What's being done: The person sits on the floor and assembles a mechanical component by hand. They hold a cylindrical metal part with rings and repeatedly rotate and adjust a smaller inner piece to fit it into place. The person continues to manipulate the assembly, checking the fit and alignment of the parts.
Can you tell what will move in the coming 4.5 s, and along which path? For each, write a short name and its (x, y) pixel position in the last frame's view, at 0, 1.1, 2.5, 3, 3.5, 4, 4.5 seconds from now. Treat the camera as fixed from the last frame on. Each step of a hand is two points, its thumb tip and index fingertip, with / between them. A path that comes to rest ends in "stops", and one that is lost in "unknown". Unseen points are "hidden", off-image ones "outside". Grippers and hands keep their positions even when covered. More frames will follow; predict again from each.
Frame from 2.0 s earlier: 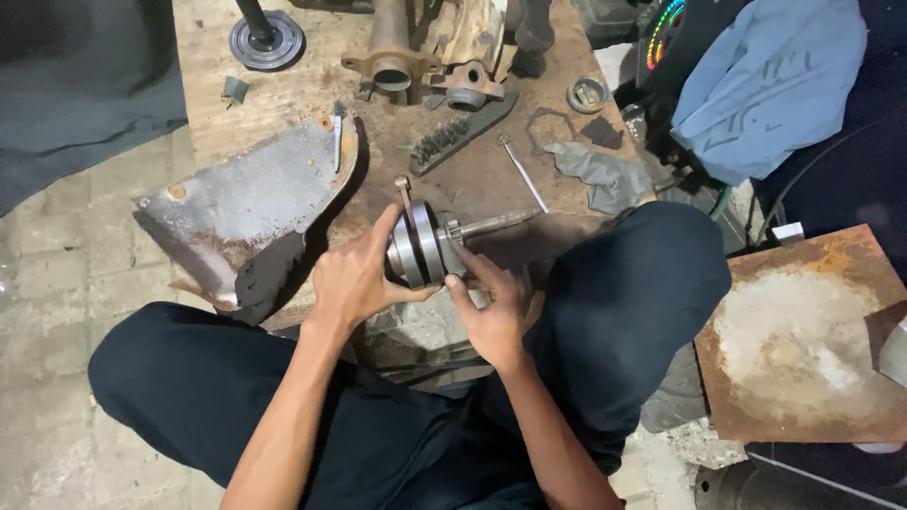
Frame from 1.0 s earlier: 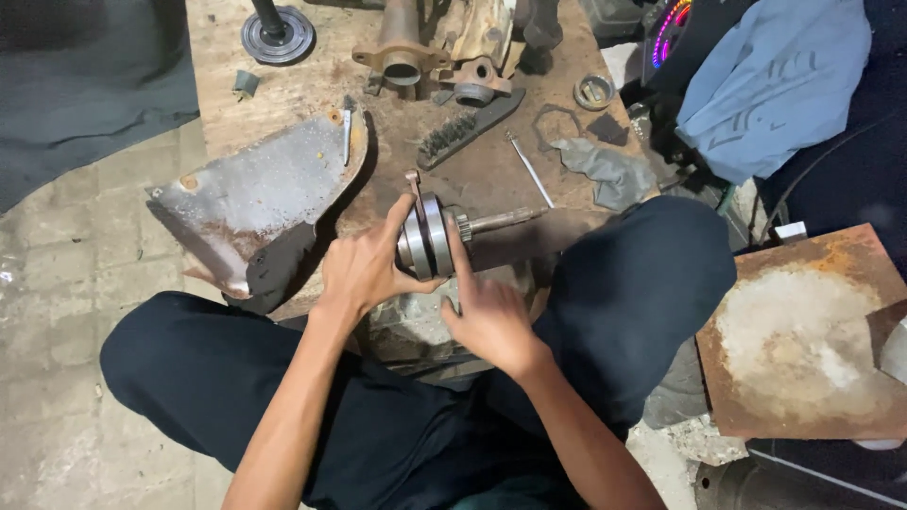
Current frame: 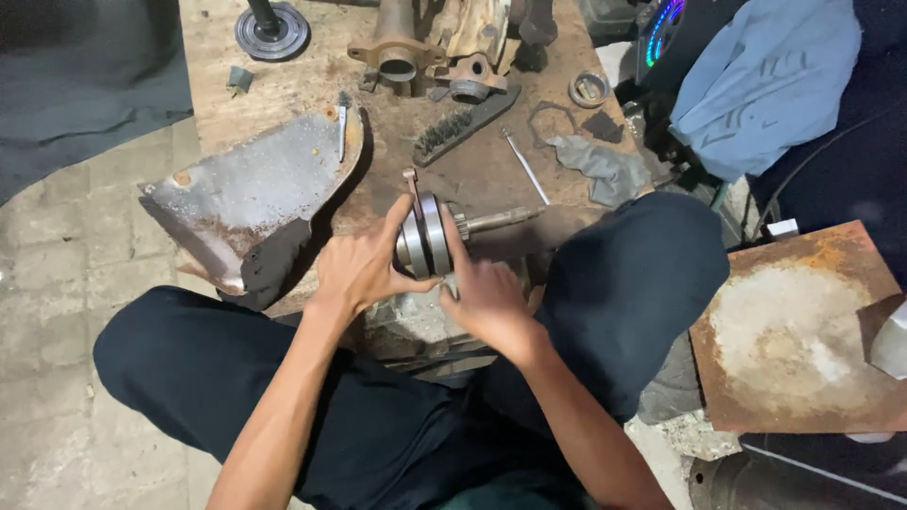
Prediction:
right hand: (446, 287)/(449, 211) (445, 312)/(450, 230) (449, 314)/(451, 231) (458, 294)/(450, 221) (476, 266)/(447, 206) (473, 263)/(443, 200) (458, 264)/(441, 207)

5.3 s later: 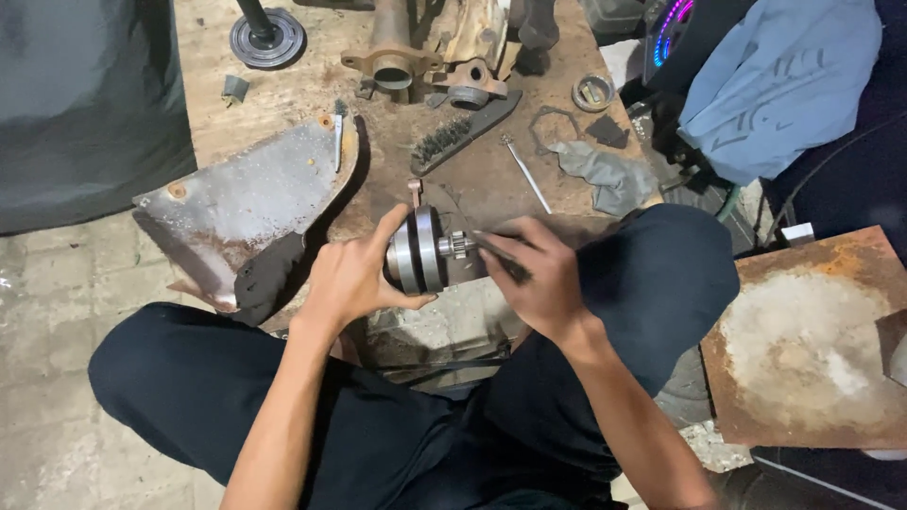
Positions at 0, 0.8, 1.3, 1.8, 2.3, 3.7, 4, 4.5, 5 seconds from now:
left hand: (425, 302)/(404, 210) (429, 299)/(403, 207) (427, 302)/(403, 204) (432, 302)/(402, 207) (432, 304)/(403, 206) (429, 306)/(403, 213) (426, 310)/(409, 226) (418, 304)/(395, 217) (422, 299)/(383, 215)
right hand: (482, 250)/(476, 238) (449, 255)/(439, 239) (448, 257)/(437, 249) (477, 270)/(470, 251) (450, 290)/(441, 225) (437, 298)/(445, 231) (438, 309)/(447, 239) (430, 327)/(440, 252) (423, 305)/(434, 225)

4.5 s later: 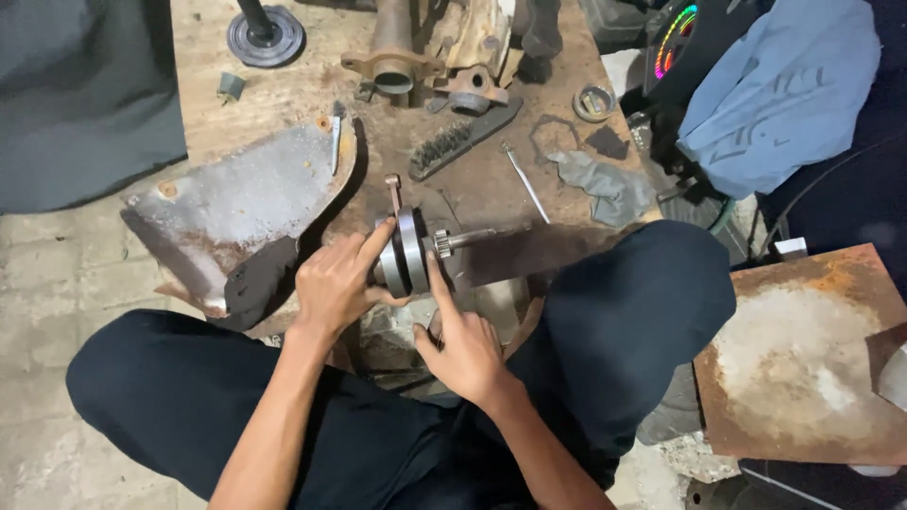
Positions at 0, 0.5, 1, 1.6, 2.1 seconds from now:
left hand: (411, 306)/(392, 216) (416, 300)/(380, 215) (422, 310)/(380, 221) (424, 314)/(383, 215) (421, 295)/(372, 198)
right hand: (424, 329)/(435, 253) (417, 306)/(430, 226) (418, 306)/(427, 224) (434, 345)/(433, 253) (439, 330)/(436, 246)

